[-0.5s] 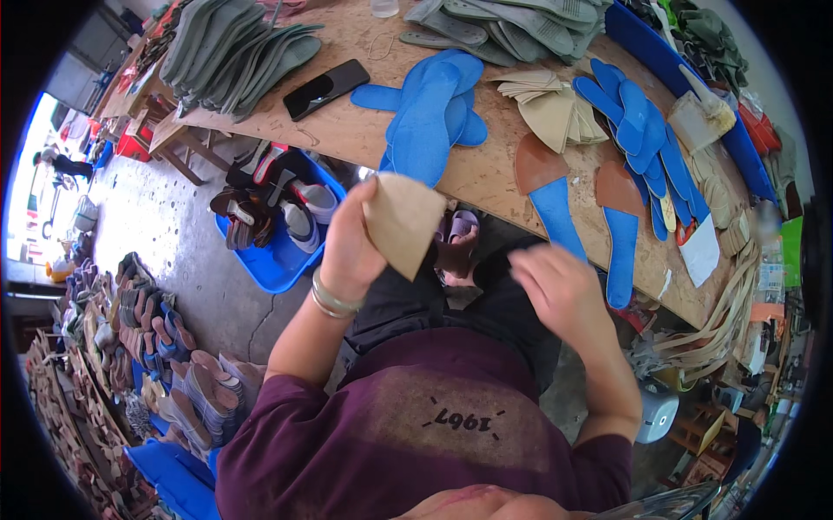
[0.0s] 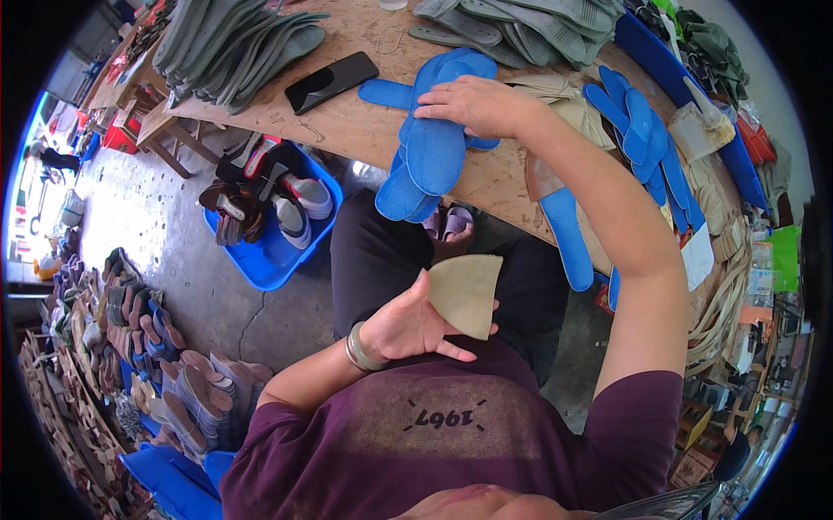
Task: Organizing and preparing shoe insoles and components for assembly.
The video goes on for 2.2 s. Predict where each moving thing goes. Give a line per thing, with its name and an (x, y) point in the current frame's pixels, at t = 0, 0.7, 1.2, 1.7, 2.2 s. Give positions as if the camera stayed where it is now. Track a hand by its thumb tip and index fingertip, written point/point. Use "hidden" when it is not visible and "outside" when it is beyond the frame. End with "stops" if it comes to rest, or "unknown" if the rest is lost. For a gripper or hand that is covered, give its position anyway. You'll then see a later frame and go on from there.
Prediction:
tan leather toe piece: (466, 292) (471, 241) (551, 236) (528, 218) (526, 214)
blue insole with yellow printed underside: (439, 136) (533, 168) (635, 265) (554, 277) (551, 272)
left hand: (425, 265)/(482, 275) (456, 196)/(494, 200) (527, 200)/(559, 214) (516, 205)/(554, 212) (515, 203)/(556, 213)
right hand: (461, 118)/(417, 108) (559, 191)/(538, 165) (641, 274)/(623, 253) (556, 306)/(552, 285) (553, 302)/(548, 283)

